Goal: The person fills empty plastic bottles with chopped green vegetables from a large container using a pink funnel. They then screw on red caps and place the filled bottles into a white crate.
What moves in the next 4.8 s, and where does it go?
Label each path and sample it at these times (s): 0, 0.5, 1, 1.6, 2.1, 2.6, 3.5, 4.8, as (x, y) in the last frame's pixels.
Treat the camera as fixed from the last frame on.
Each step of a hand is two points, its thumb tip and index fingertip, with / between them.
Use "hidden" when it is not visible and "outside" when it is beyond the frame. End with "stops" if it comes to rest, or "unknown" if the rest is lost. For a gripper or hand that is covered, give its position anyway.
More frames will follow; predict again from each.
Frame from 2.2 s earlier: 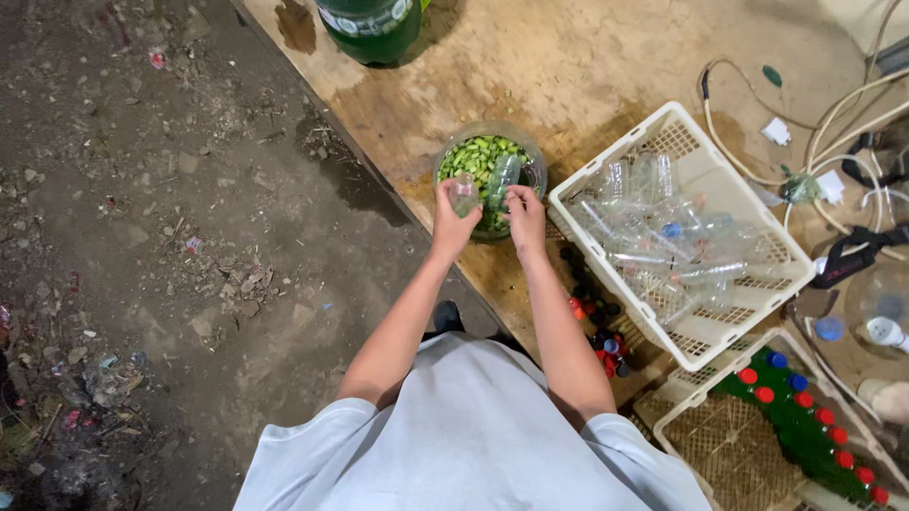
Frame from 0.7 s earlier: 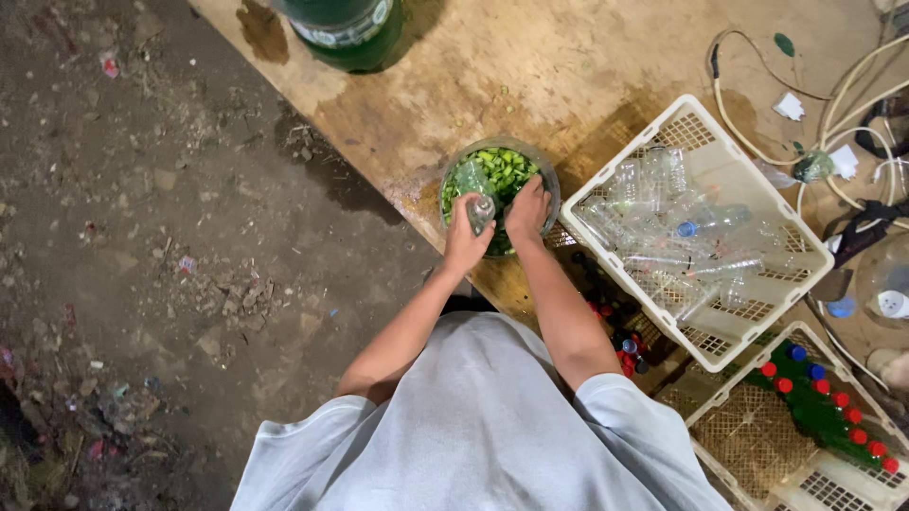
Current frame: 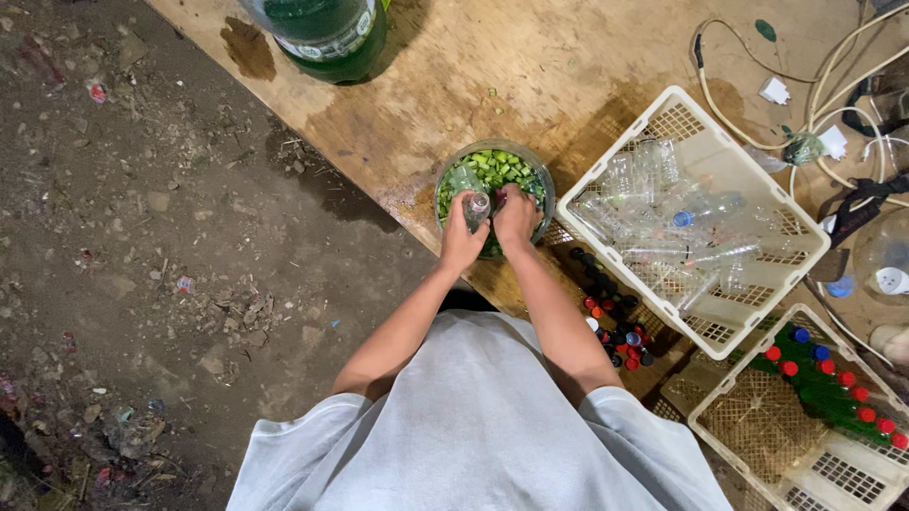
clear plastic scoop bottle: (463, 180) (463, 180) (463, 180) (478, 174) hidden hidden (511, 192) (511, 192)
pink funnel: hidden (519, 168) (502, 171) (464, 200) (466, 198) (470, 200) (467, 188) (470, 193)
left hand: (485, 222)/(470, 190) (487, 218)/(478, 178) (496, 205)/(482, 174) (478, 213)/(461, 189) stops
right hand: (505, 203)/(504, 195) (526, 177)/(533, 173) (496, 196)/(499, 189) (482, 202)/(494, 181) (489, 215)/(500, 187) (496, 219)/(501, 200) (503, 199)/(511, 179) (505, 207)/(510, 177)

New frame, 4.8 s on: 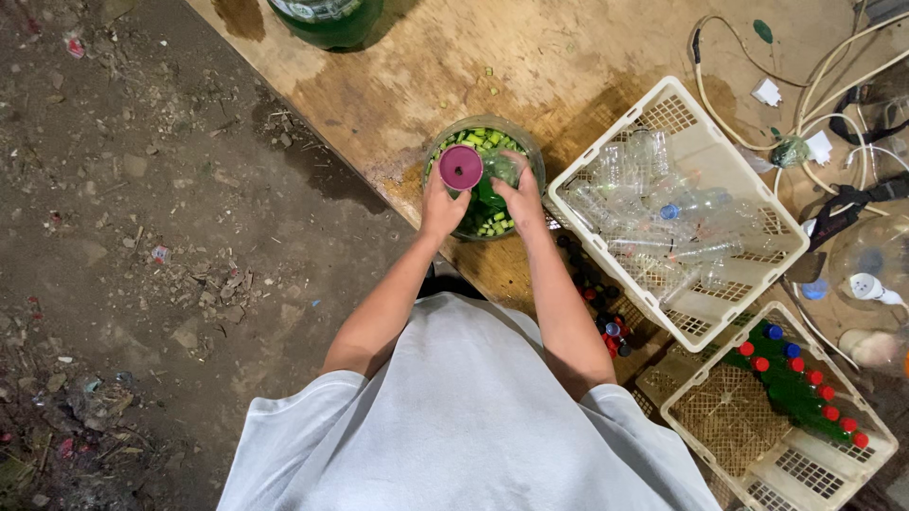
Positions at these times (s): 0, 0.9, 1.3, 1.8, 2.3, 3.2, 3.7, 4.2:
clear plastic scoop bottle: (501, 169) (518, 168) stops
right hand: (494, 185)/(501, 154) (516, 164)/(518, 152) (520, 163)/(524, 153) (525, 164)/(528, 154) stops

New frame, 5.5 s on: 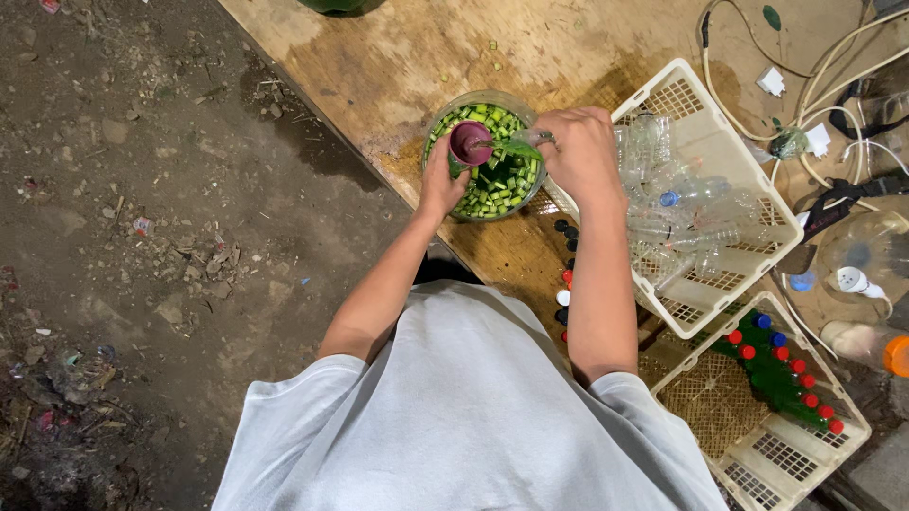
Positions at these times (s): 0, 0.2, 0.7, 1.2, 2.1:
clear plastic scoop bottle: (530, 142) (530, 142) (525, 138) (516, 135) (505, 136)
right hand: (544, 144)/(535, 135) (545, 142)/(534, 134) (538, 138)/(527, 127) (529, 138)/(517, 122) (519, 138)/(513, 135)

